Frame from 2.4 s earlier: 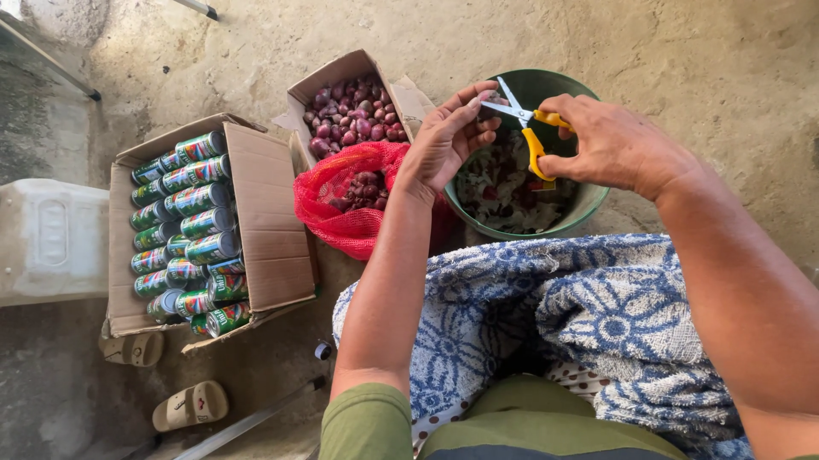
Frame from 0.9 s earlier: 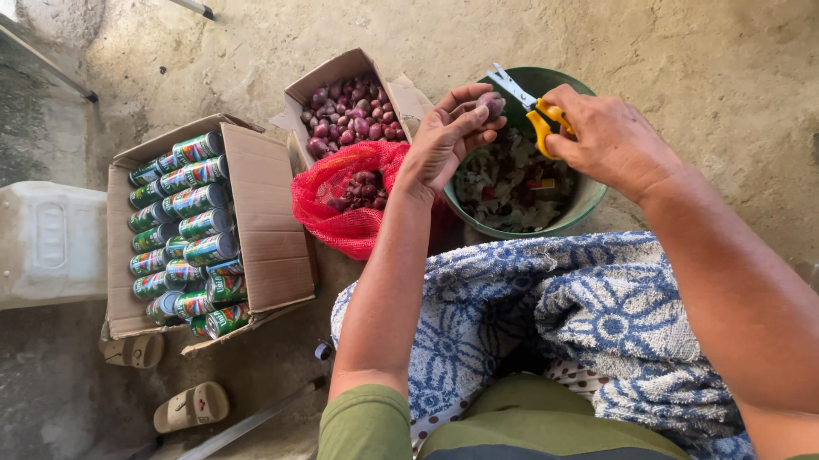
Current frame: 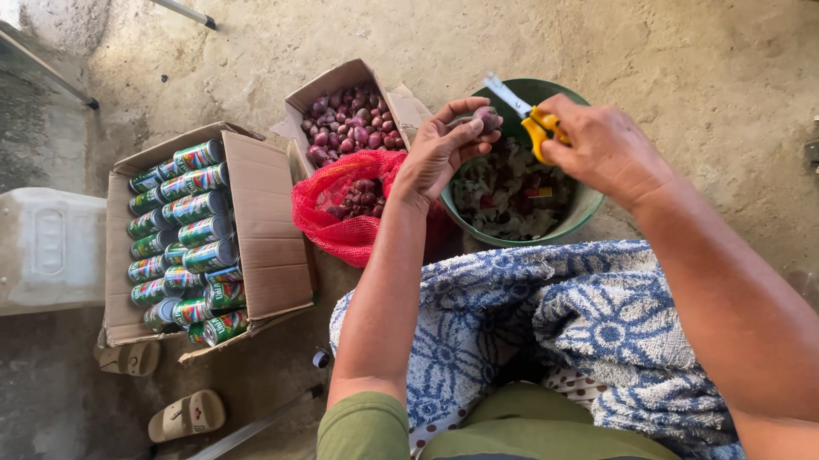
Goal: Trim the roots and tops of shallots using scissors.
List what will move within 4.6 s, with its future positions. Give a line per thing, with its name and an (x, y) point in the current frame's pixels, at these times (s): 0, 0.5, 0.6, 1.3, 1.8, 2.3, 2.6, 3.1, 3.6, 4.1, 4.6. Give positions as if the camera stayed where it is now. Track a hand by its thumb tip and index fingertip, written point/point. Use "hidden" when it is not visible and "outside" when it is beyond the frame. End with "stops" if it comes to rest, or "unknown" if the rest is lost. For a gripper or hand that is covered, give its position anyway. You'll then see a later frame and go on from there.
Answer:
yellow-handled scissors: (529, 114) (512, 124) (512, 125) (506, 122) (529, 100) (527, 109) (518, 121) (522, 115) (533, 108) stops
small purple shallot: (488, 120) (477, 122) (478, 122) (473, 122) (472, 119) (477, 111) (470, 100) (466, 106) (479, 115) (464, 124) (457, 121)
left hand: (477, 121)/(483, 102) (461, 108)/(489, 101) (462, 106)/(495, 102) (459, 107)/(479, 110) (457, 107)/(482, 102) (463, 111)/(472, 93) (462, 108)/(464, 82) (452, 107)/(456, 89) (472, 121)/(485, 91) (470, 113)/(472, 109) (480, 111)/(470, 111)
right hand: (541, 147)/(545, 117) (529, 169)/(531, 115) (530, 166)/(531, 114) (526, 162)/(524, 113) (538, 149)/(547, 97) (538, 155)/(545, 104) (532, 164)/(537, 114) (535, 161)/(540, 109) (546, 154)/(551, 104) stops

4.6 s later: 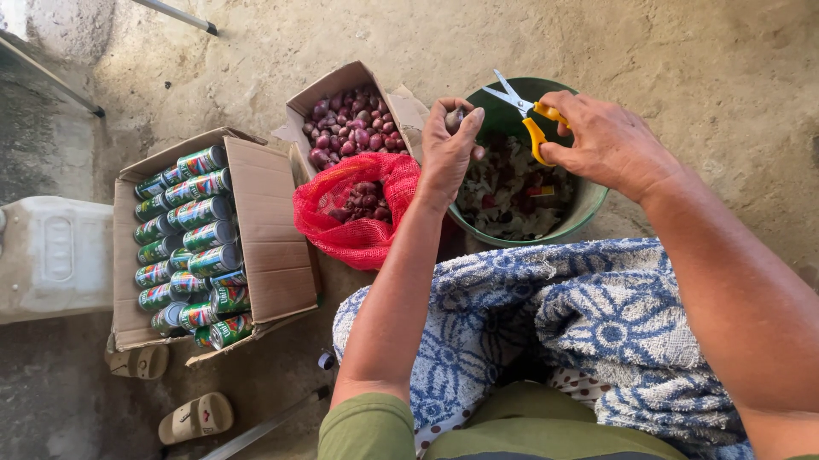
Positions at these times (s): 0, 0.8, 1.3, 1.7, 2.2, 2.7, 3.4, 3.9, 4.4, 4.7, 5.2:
yellow-handled scissors: (527, 109) (496, 132) (502, 130) (531, 99) (520, 114) (520, 114) (521, 103) (529, 100) (533, 86) (521, 98) (521, 92)
small purple shallot: (456, 120) (454, 128) (455, 129) (459, 131) (454, 131) (458, 116) (468, 109) (471, 113) (472, 109) (468, 111) (463, 122)
left hand: (478, 110)/(468, 110) (434, 101)/(460, 106) (426, 98)/(458, 115) (439, 101)/(474, 116) (432, 102)/(476, 109) (445, 101)/(457, 91) (450, 102)/(470, 89) (452, 100)/(475, 89) (459, 100)/(476, 84) (458, 102)/(473, 88) (451, 108)/(467, 106)
right hand: (542, 152)/(544, 103) (516, 172)/(516, 116) (519, 174)/(520, 119) (538, 142)/(549, 101) (535, 150)/(536, 107) (540, 153)/(540, 104) (532, 152)/(540, 106) (540, 152)/(547, 97) (536, 136)/(552, 94) (529, 147)/(536, 97) (518, 120)/(513, 108)

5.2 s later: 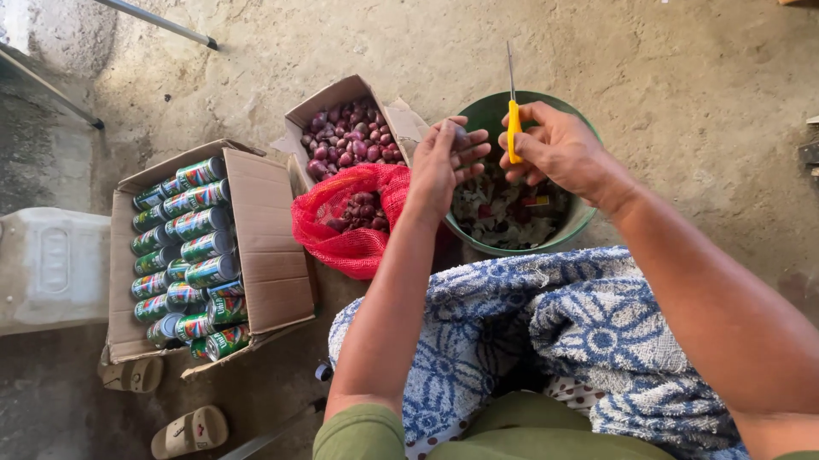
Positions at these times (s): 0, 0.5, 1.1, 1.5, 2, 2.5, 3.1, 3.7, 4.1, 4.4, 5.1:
yellow-handled scissors: (513, 109) (557, 94) (560, 95) (563, 81) (570, 93) (540, 115) (533, 113) (552, 116) (554, 117) (546, 118) (549, 133)
small purple shallot: (458, 137) (413, 137) hidden hidden hidden hidden hidden hidden hidden hidden hidden
purple shallot with dry stem: hidden hidden hidden hidden hidden hidden hidden hidden hidden (370, 170) (430, 132)
left hand: (446, 123)/(462, 121) (405, 128)/(412, 119) (364, 145)/(354, 134) (370, 188)/(369, 190) (379, 203)/(375, 201) (376, 202)/(370, 200) (378, 201)/(370, 198) (367, 204)/(361, 198) (358, 220)/(343, 214) (368, 163)/(372, 163) (407, 129)/(424, 104)
right hand: (510, 135)/(506, 124) (550, 126)/(559, 100) (543, 135)/(558, 96) (551, 118)/(558, 86) (559, 125)/(570, 102) (536, 151)/(549, 120) (530, 152)/(544, 116) (551, 153)/(560, 119) (554, 155)/(563, 119) (546, 155)/(554, 122) (548, 174)/(560, 137)

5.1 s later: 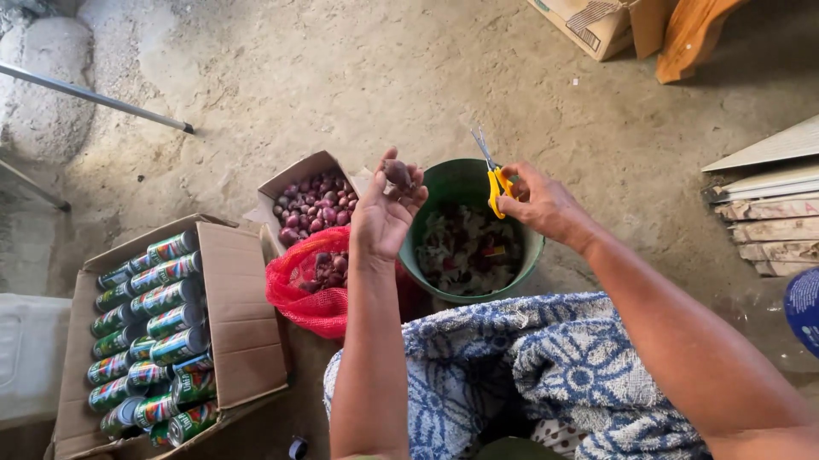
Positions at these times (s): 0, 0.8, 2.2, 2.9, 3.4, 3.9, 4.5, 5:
yellow-handled scissors: (494, 171) (480, 183) (465, 195) (469, 198) (460, 198) (464, 193) (464, 193) (475, 184)
purple shallot with dry stem: (398, 174) (423, 191) (437, 190) stops
left hand: (379, 171)/(391, 152) (410, 186)/(419, 172) (432, 195)/(428, 176) (432, 199)/(426, 176) (434, 200)/(423, 175) (426, 191)/(422, 176) (435, 198)/(424, 174) (424, 192)/(426, 172)
right hand: (497, 203)/(503, 174) (490, 220)/(494, 180) (478, 230)/(480, 190) (481, 219)/(478, 194) (471, 234)/(477, 193) (475, 229)/(481, 189) (478, 226)/(480, 190) (485, 210)/(486, 181)

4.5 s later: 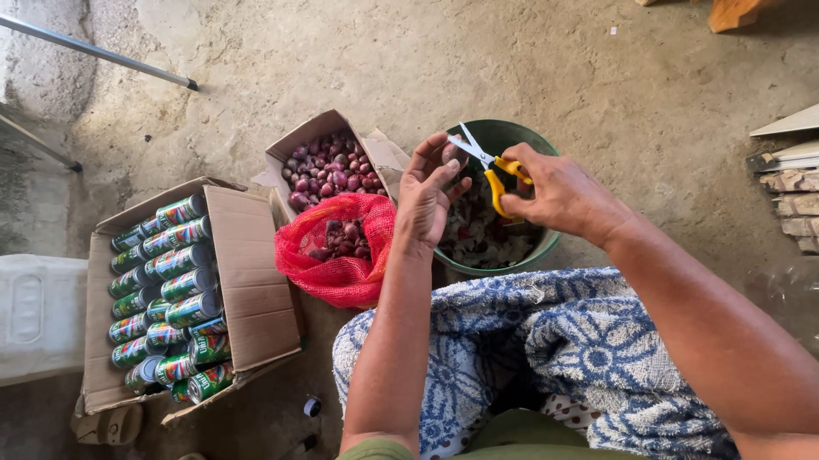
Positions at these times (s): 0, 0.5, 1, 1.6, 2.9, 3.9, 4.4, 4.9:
yellow-handled scissors: (489, 161) (502, 150) (494, 161) (486, 164) (483, 176) (525, 124) (491, 153) (485, 160)
purple shallot with dry stem: (454, 156) (455, 152) (453, 156) (453, 160) (447, 167) (444, 149) stops
left hand: (455, 165)/(443, 137) (443, 159)/(445, 136) (438, 157)/(444, 139) (436, 154)/(452, 140) (432, 152)/(456, 151) (438, 158)/(431, 130) (440, 160)/(427, 131) (431, 152)/(425, 127)
right hand: (503, 200)/(507, 158) (512, 181)/(515, 147) (511, 186)/(510, 153) (504, 206)/(508, 158) (504, 215)/(500, 166) (527, 168)/(537, 126) (505, 198)/(509, 149) (488, 212)/(507, 149)

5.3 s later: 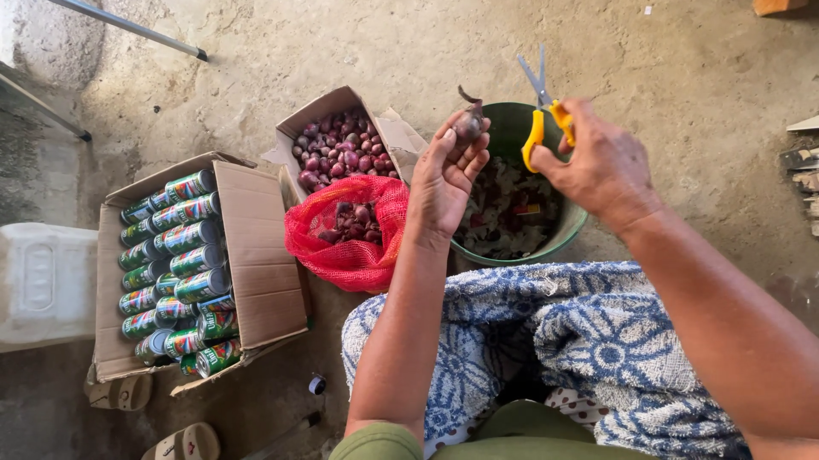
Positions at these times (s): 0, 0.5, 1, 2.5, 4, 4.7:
yellow-handled scissors: (545, 105) (520, 128) (549, 106) (554, 100) (554, 97) (581, 74)
purple shallot with dry stem: (468, 125) (477, 134) (476, 133) (507, 164) (520, 163) (511, 159)
left hand: (446, 136)/(462, 113) (459, 138)/(470, 121) (453, 139)/(467, 118) (481, 160)/(492, 141) (509, 151)/(519, 138) (503, 147)/(517, 140)
right hand: (532, 155)/(562, 109) (525, 177)/(544, 126) (543, 155)/(563, 111) (541, 132)/(539, 114) (545, 135)/(540, 114) (572, 111)/(563, 91)

